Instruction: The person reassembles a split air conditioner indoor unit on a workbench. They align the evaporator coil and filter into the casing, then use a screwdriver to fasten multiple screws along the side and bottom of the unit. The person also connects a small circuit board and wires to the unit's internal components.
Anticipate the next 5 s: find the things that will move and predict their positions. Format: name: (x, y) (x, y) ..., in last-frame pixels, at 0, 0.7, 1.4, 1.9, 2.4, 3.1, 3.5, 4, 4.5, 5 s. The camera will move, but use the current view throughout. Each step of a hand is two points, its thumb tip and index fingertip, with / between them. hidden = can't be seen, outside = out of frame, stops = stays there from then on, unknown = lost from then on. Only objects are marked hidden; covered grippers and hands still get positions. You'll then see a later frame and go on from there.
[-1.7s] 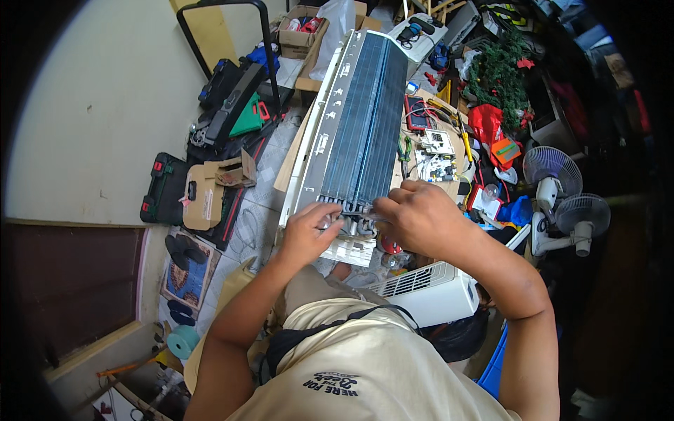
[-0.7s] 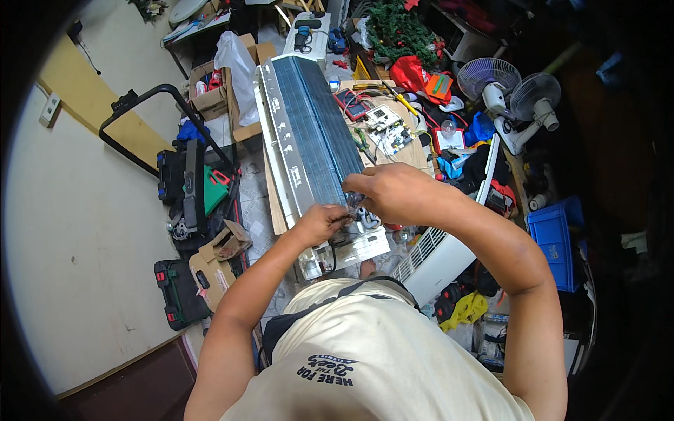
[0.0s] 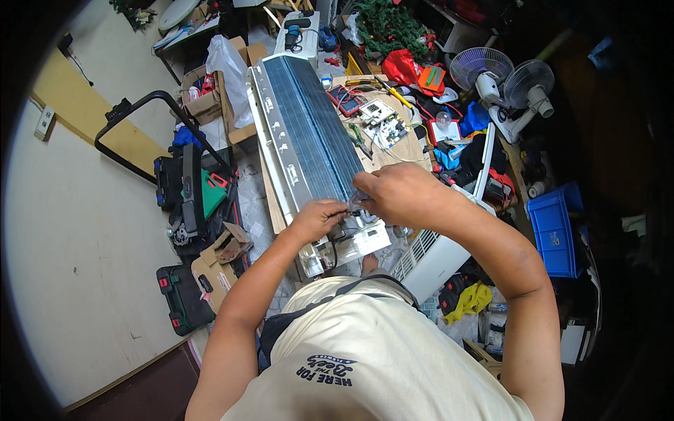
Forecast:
screwdriver with dark translucent handle: (356, 200) (353, 206) (351, 208) (348, 208) (348, 208) (350, 203) (352, 200) (354, 195) (368, 198) (377, 202)
left hand: (344, 217)/(348, 210) (340, 225)/(343, 212) (338, 220)/(337, 208) (330, 221)/(332, 211) (338, 222)/(340, 212) (341, 221)/(339, 209) (349, 219)/(356, 203) (355, 217)/(361, 196) (362, 217)/(368, 201) (366, 221)/(376, 209)
right hand: (365, 207)/(367, 189) (375, 209)/(359, 198) (379, 223)/(362, 215) (382, 214)/(358, 205) (383, 212)/(356, 203) (369, 207)/(366, 195) (355, 218)/(360, 194) (357, 206)/(366, 187) (387, 211)/(392, 193) (383, 209)/(394, 194)

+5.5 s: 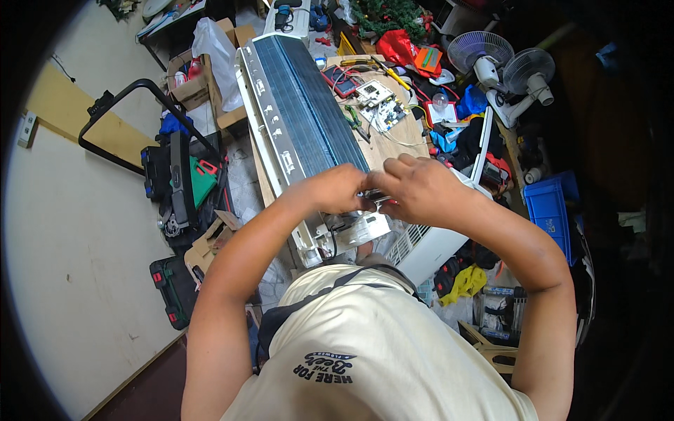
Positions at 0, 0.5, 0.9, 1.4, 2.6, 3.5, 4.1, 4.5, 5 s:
screwdriver with dark translucent handle: (374, 195) (371, 192) (368, 197) hidden (360, 214) hidden hidden (361, 240) (368, 244)
left hand: (368, 211)/(372, 198) (365, 216)/(366, 197) (344, 214)/(336, 200) (333, 213)/(326, 206) (333, 213)/(320, 208) (331, 221)/(330, 215) (345, 228)/(348, 228) (329, 227)/(346, 219) (325, 222)/(348, 216)
right hand: (378, 204)/(383, 183) (382, 211)/(370, 199) (371, 202)/(372, 184) (366, 213)/(351, 197) (361, 243)/(353, 227) (364, 155)/(366, 151) (411, 267)/(406, 263) (381, 289)/(375, 288) (393, 299)/(387, 300)

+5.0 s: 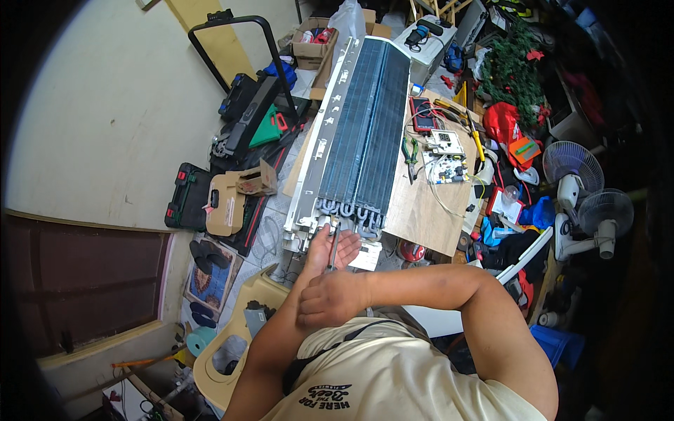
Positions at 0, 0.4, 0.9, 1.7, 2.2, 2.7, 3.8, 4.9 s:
screwdriver with dark translucent handle: (332, 260) (363, 255) (410, 246) (388, 255) (376, 238) (379, 234) (462, 243) hidden
left hand: (325, 223)/(348, 232) (324, 232)/(342, 240) (356, 254)/(371, 254) (366, 239)/(372, 241) (351, 241)/(364, 242) (348, 241)/(363, 244) (402, 231)/(400, 231) (388, 237)/(404, 242)
right hand: (316, 322)/(309, 317) (334, 287)/(331, 280) (395, 245)/(400, 238) (390, 278)/(398, 250) (374, 251)/(382, 229) (379, 251)/(386, 227) (471, 254)/(477, 244) (396, 276)/(392, 261)

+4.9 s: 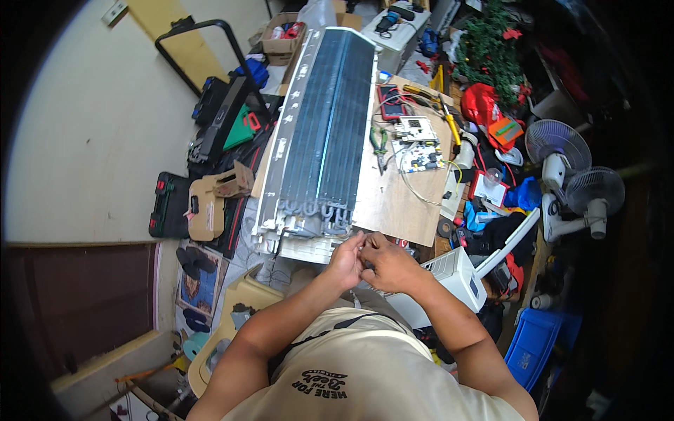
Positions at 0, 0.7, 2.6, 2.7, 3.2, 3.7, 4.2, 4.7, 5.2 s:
screwdriver with dark translucent handle: hidden (388, 246) (358, 249) (357, 246) (342, 233) (291, 205) (295, 201) (300, 205) (331, 220)
small metal screw: hidden (334, 246) (322, 225) (322, 222) (321, 220) hidden hidden hidden hidden
left hand: (359, 232)/(377, 235) (306, 257)/(316, 256) (317, 224)/(320, 222) (317, 223)/(320, 221) (318, 222)/(320, 223) (306, 217)/(304, 199) (304, 216)/(309, 195) (312, 216)/(309, 199) (301, 224)/(311, 202)
right hand: (368, 272)/(363, 257) (418, 243)/(419, 237) (373, 272)/(373, 270) (371, 270)/(371, 268) (352, 254)/(342, 242) (292, 205)/(300, 189) (283, 219)/(305, 188) (302, 214)/(297, 190) (361, 231)/(355, 221)

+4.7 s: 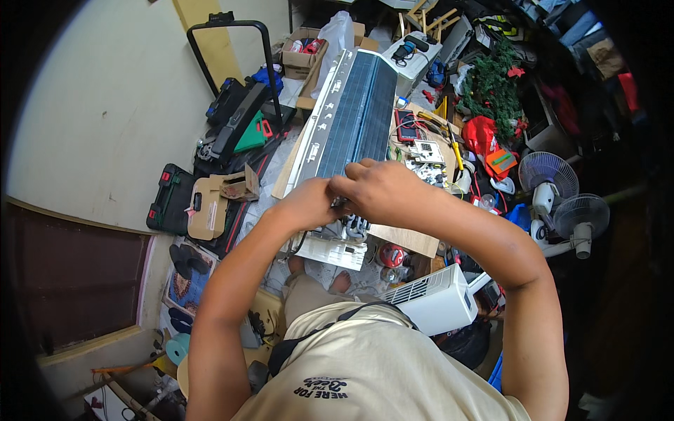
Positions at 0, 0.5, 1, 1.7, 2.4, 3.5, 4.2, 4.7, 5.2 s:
screwdriver with dark translucent handle: (338, 201) (365, 217) (373, 227) (360, 227) (357, 208) (354, 200) (347, 205) (338, 199) (338, 202)
left hand: (343, 215)/(340, 199) (330, 222)/(340, 203) (316, 228)/(337, 219) (327, 228)/(342, 224) (334, 222)/(339, 216) stops
right hand: (346, 207)/(344, 185) (390, 229)/(387, 219) (391, 246)/(388, 225) (374, 259)/(363, 234) (367, 224)/(382, 208) (352, 206)/(378, 201) (350, 212)/(362, 204) (335, 201)/(353, 193) (328, 218)/(340, 202)

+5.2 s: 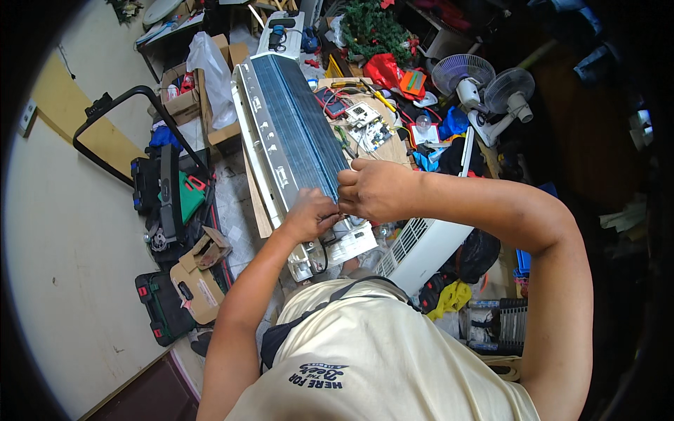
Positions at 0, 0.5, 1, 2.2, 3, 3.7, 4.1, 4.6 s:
screwdriver with dark translucent handle: (345, 206) (344, 208) (342, 210) (449, 191) (406, 179) (390, 225) (388, 234) (374, 236)
small metal screw: hidden hidden hidden hidden hidden (347, 247) (349, 252) (326, 249)
left hand: (340, 220)/(339, 214) (338, 220)/(336, 215) (338, 220)/(335, 215) (359, 179)/(353, 175) (367, 172)/(363, 172) (342, 252)/(342, 248) (341, 255)/(342, 251) (323, 250)/(325, 250)
right hand: (351, 226)/(350, 205) (353, 221)/(345, 204) (351, 213)/(338, 199) (461, 199)/(456, 195) (422, 193)/(411, 186) (407, 223)/(394, 220) (407, 233)/(394, 230) (397, 234)/(386, 224)

